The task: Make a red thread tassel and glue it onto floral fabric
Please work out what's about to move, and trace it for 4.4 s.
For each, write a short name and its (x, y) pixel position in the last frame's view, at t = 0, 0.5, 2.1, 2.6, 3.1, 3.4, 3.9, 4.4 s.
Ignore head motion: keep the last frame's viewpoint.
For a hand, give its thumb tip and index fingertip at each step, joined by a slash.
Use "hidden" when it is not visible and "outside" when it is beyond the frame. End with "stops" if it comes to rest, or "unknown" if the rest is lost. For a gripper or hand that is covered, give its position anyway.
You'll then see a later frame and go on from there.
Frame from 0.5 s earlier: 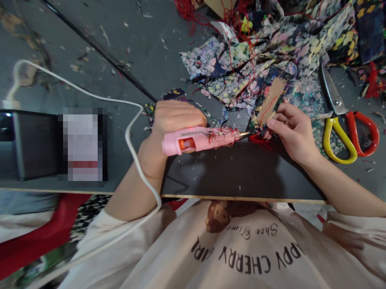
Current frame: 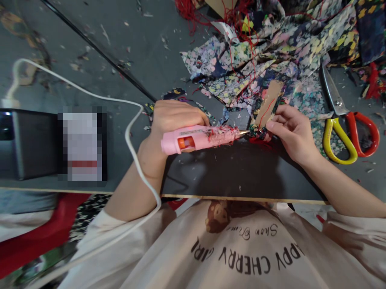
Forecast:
pink hot glue gun: hidden hidden hidden (195, 129) (194, 141) (194, 127) (191, 125) (187, 119)
fabric-covered cardboard strip with red tassel: (267, 107) (261, 113) (255, 123) (258, 118) (261, 117) (249, 129) (248, 131) (252, 124)
right hand: (265, 123)/(268, 120) (259, 132)/(266, 126) (255, 142)/(260, 137) (257, 139)/(264, 132) (258, 137)/(265, 130) (256, 146)/(255, 142) (257, 145)/(253, 143) (260, 140)/(260, 135)

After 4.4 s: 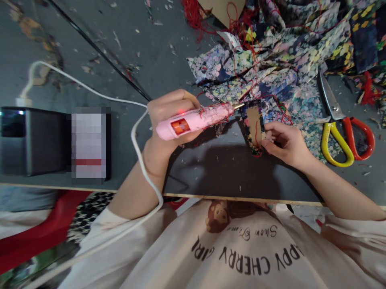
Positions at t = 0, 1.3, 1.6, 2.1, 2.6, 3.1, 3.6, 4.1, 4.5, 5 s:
pink hot glue gun: (193, 120) (164, 64) (168, 63) (160, 68) stops
fabric-covered cardboard strip with red tassel: (253, 127) (335, 78) (349, 125) (266, 156) (301, 130) (298, 132) (297, 133) (297, 133) (287, 142) (277, 145)
left hand: (208, 122)/(197, 124) (167, 90)/(154, 68) (175, 86)/(163, 36) (252, 107)/(257, 91) (259, 149)/(276, 132) (254, 116)/(251, 95) (258, 130)/(273, 104) (254, 110)/(257, 80) (255, 148)/(263, 113) (256, 152)/(265, 112)
right hand: (260, 142)/(260, 137) (335, 97)/(335, 93) (350, 142)/(347, 134) (269, 169)/(268, 164) (306, 140)/(306, 138) (300, 147)/(301, 143) (297, 148)/(299, 143) (295, 147)/(292, 139) (286, 158)/(282, 137) (279, 159)/(270, 144)

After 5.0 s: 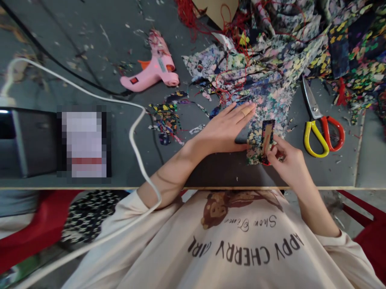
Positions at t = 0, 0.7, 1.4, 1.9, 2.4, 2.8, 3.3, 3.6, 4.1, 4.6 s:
fabric-covered cardboard strip with red tassel: (267, 140) (268, 141) (256, 138) (256, 138) (257, 137) (258, 146) (261, 145) (263, 144) (262, 143) (257, 143)
left hand: (249, 146)/(257, 111) (249, 145)/(256, 111) (245, 145)/(256, 111) (246, 142)/(256, 110) (247, 140)/(257, 111) (256, 142)/(263, 135) (258, 147)/(262, 134) (258, 149)/(264, 135) (258, 150)/(263, 136) (257, 149)/(262, 133)
right hand: (269, 153)/(262, 140) (269, 152)/(265, 132) (255, 153)/(256, 132) (254, 151)/(256, 130) (251, 151)/(255, 131) (271, 162)/(269, 152) (275, 157)/(270, 157) (268, 140)/(263, 130) (274, 125)/(272, 129) (264, 128)/(256, 122)

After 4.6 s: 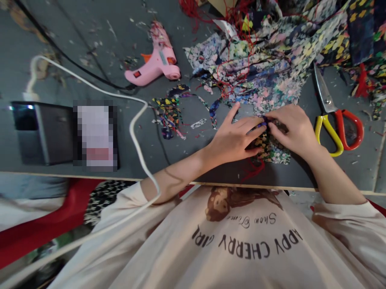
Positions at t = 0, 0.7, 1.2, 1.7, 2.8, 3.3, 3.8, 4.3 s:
left hand: (260, 145)/(266, 129) (258, 152)/(263, 129) (259, 152)/(264, 128) (259, 153)/(264, 128) (261, 155)/(264, 129) (260, 154)/(265, 129) (259, 153)/(264, 130) (257, 153)/(269, 132)
right hand: (268, 123)/(260, 117) (261, 147)/(261, 115) (260, 152)/(260, 118) (259, 155)/(259, 120) (264, 175)/(259, 168) (254, 184)/(250, 181) (273, 156)/(269, 151) (273, 155)/(264, 143)

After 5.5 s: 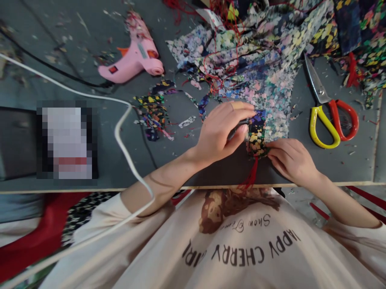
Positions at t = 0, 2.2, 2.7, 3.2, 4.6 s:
fabric-covered cardboard strip with red tassel: (256, 133) (245, 110) (246, 112) (250, 114) (252, 118)
scissors with red and yellow handles: (324, 103) hidden hidden (298, 178) (289, 175)
light floral fabric: (255, 59) (252, 56) (251, 55) (252, 53) (252, 48)
left hand: (246, 127)/(255, 117) (252, 118)/(267, 110) (254, 120)/(269, 111) (257, 125)/(263, 123) (264, 131)/(270, 132)

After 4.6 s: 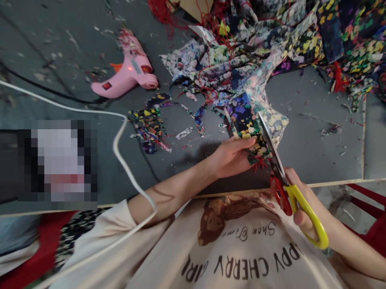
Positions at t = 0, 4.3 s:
fabric-covered cardboard strip with red tassel: (248, 128) (248, 155)
scissors with red and yellow handles: (285, 183) (306, 128)
left hand: (260, 140)/(265, 142) (257, 150)/(263, 169)
right hand: (298, 224)/(275, 188) (312, 137)/(296, 137)

